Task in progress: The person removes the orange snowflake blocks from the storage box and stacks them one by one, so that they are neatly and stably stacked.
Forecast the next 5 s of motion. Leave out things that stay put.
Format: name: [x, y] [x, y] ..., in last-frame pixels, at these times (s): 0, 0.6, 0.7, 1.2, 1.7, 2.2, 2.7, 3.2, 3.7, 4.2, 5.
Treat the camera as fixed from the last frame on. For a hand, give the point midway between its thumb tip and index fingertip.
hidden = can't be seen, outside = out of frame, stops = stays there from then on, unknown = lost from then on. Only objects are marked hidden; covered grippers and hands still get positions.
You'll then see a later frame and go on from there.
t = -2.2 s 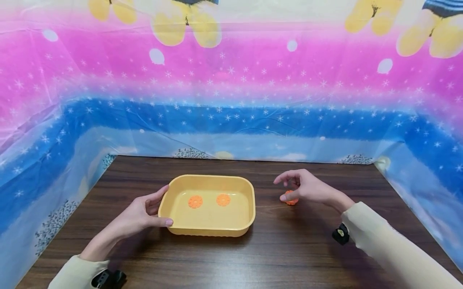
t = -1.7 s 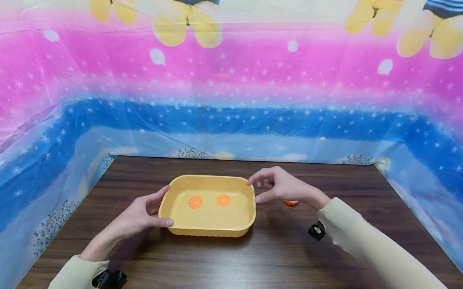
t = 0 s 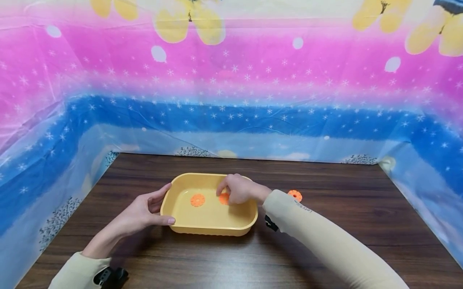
orange snowflake block: [225, 198] [214, 208] [214, 208] [214, 208] [213, 211] [213, 210] [209, 209] [211, 202] [222, 197] [240, 191] [279, 190]
right hand: [221, 196] [210, 206] [209, 207] [211, 205] [211, 207] [210, 207] [207, 205] [209, 200] [220, 194] [237, 189] [274, 188]

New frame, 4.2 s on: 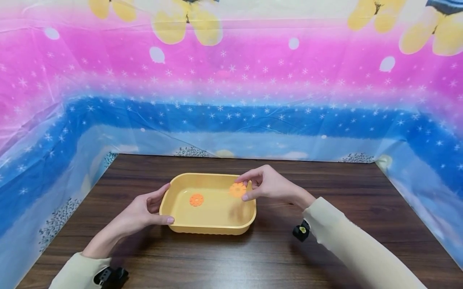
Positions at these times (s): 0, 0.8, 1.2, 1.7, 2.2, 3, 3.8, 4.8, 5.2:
orange snowflake block: [238, 190] [277, 189] [292, 192] stops
right hand: [235, 188] [272, 187] [286, 190] [289, 191] [287, 192] [287, 193] [288, 189] [242, 180] [216, 182]

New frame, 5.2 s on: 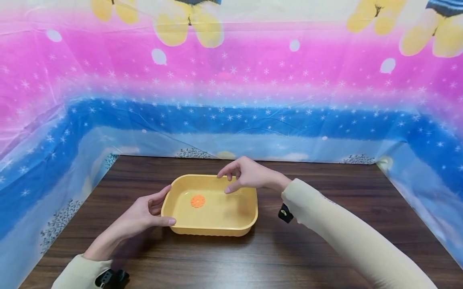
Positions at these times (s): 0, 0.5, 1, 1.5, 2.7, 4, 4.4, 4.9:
orange snowflake block: [198, 201] [198, 201] [198, 201] [198, 201] [192, 209] [189, 207] [188, 202] [190, 194]
right hand: [218, 183] [198, 190] [192, 195] [193, 199] [191, 207] [188, 204] [186, 199] [189, 191]

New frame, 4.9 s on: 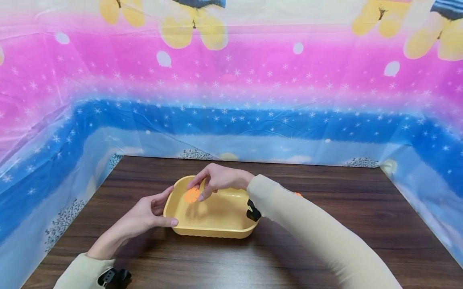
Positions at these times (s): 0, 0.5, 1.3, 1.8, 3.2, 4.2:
orange snowflake block: [192, 195] [205, 189] [235, 187] [252, 188] [294, 195] [297, 198]
right hand: [191, 192] [204, 187] [232, 185] [249, 186] [289, 192] [292, 194]

